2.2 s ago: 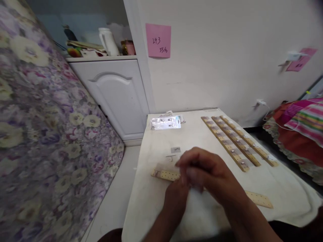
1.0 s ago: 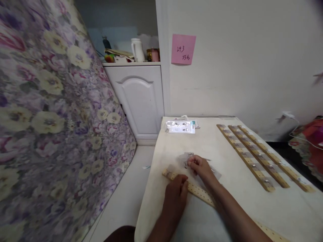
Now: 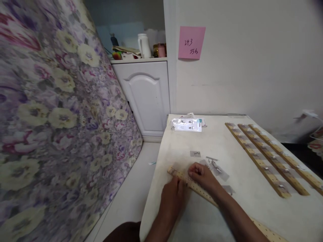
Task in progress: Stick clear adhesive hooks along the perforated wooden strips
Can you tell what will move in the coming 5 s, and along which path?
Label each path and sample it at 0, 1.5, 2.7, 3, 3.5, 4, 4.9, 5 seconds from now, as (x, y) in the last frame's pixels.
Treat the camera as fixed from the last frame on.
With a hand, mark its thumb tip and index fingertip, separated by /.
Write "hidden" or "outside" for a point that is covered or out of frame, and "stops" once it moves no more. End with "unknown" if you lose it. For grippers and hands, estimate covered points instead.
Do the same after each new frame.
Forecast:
clear adhesive hook: (227, 190) (227, 190) (227, 190) (227, 190) (227, 190) (227, 190) (220, 183) (218, 182)
left hand: (181, 180)/(183, 188) (182, 183)/(181, 188) (182, 183)/(181, 188) (181, 183)/(181, 187) (181, 184)/(181, 188) (183, 187)/(180, 196) (201, 204)/(196, 211) (202, 203)/(198, 210)
right hand: (189, 173)/(191, 174) (190, 173)/(190, 175) (186, 176)/(187, 171) (186, 176)/(187, 171) (190, 171)/(189, 168) (235, 186)/(230, 180) (229, 183)/(228, 185) (227, 183)/(225, 184)

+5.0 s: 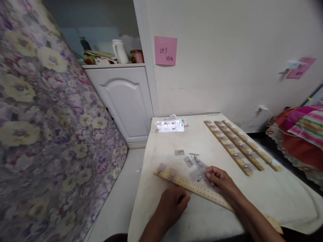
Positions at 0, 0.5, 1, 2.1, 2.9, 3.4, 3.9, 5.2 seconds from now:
clear adhesive hook: (198, 175) (190, 180) (185, 177) (184, 179) (184, 179) (184, 179) (184, 180) (171, 166)
left hand: (186, 197)/(184, 204) (188, 198)/(187, 193) (181, 196)/(181, 200) (178, 203)/(181, 187) (178, 201)/(182, 187) stops
right hand: (206, 174)/(205, 176) (194, 179)/(194, 179) (188, 177)/(186, 177) (187, 177)/(186, 178) (187, 177)/(186, 178) (188, 177)/(187, 178) (185, 180)/(186, 178) (194, 177)/(193, 176)

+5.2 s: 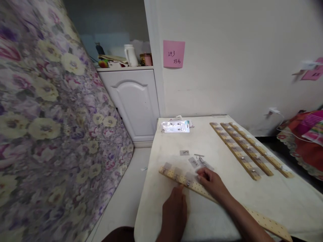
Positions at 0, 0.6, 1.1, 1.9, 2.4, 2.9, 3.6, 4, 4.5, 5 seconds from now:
perforated wooden strip: (217, 198) (218, 199) (210, 192) (197, 186) stops
clear adhesive hook: (193, 162) (193, 162) (193, 162) (193, 162) (193, 161) (189, 181) (188, 184) (187, 189) (187, 190) (187, 188)
left hand: (182, 197)/(184, 186) (182, 195)/(185, 197) (180, 195)/(185, 197) (179, 190)/(183, 191) (180, 189)/(185, 189) (183, 185)/(185, 180) (188, 190)/(189, 192) (187, 188)/(185, 190) (189, 191)/(186, 196) (187, 188)/(186, 194)
right hand: (198, 177)/(198, 175) (228, 208)/(224, 202) (215, 200)/(216, 198) (202, 171)/(201, 171) (198, 163)/(198, 165) (190, 180)/(194, 184) (192, 178)/(197, 185) (189, 194)/(195, 195) (189, 187)/(193, 191) (189, 187)/(193, 189)

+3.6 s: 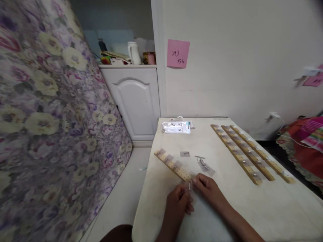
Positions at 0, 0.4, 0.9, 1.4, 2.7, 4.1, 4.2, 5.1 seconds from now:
clear adhesive hook: (189, 186) (188, 192) (189, 193) (188, 190) (186, 172) stops
left hand: (190, 192)/(190, 194) (188, 191)/(186, 192) (190, 193)/(187, 198) (188, 191)/(187, 196) (184, 194)/(187, 182) (182, 196)/(186, 182) stops
right hand: (193, 180)/(199, 188) (191, 197)/(196, 198) (191, 189)/(194, 194) (191, 189)/(194, 192) (188, 168)/(186, 172) stops

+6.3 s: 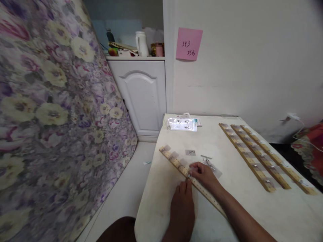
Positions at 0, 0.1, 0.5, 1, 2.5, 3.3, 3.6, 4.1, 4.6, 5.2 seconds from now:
clear adhesive hook: (217, 172) (217, 172) (217, 172) (217, 172) (217, 169) (200, 190) (203, 194) (201, 194) (203, 180) (203, 180)
left hand: (184, 195)/(189, 180) (184, 195)/(189, 180) (184, 196)/(189, 181) (184, 195)/(189, 181) (195, 202)/(203, 200) (201, 195)/(201, 206) (200, 198)/(199, 200) (198, 197)/(197, 190) (197, 198)/(200, 190) (192, 203)/(200, 192)
right hand: (190, 172)/(190, 168) (190, 172)/(190, 168) (190, 172)/(190, 169) (190, 172)/(190, 167) (221, 173)/(223, 173) (203, 197)/(206, 196) (204, 193)/(208, 195) (205, 193)/(206, 191) (207, 179)/(206, 181) (208, 179)/(205, 180)

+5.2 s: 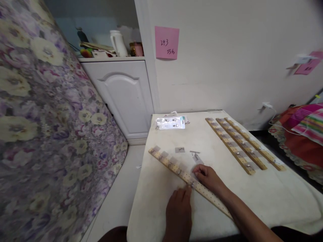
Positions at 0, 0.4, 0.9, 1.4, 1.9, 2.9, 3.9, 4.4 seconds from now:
clear adhesive hook: (197, 159) (197, 159) (197, 159) (197, 159) (197, 159) (197, 159) (199, 159) (216, 178)
left hand: (183, 200)/(190, 188) (183, 200)/(189, 187) (183, 199)/(189, 186) (183, 200)/(189, 186) (183, 199)/(189, 186) (181, 199)/(189, 185) (183, 199)/(190, 196) (187, 201)/(192, 196)
right hand: (197, 174)/(195, 176) (196, 173)/(194, 175) (196, 173)/(194, 174) (194, 174)/(194, 175) (193, 177)/(194, 174) (199, 172)/(199, 172) (203, 162)/(205, 161) (220, 176)/(218, 177)

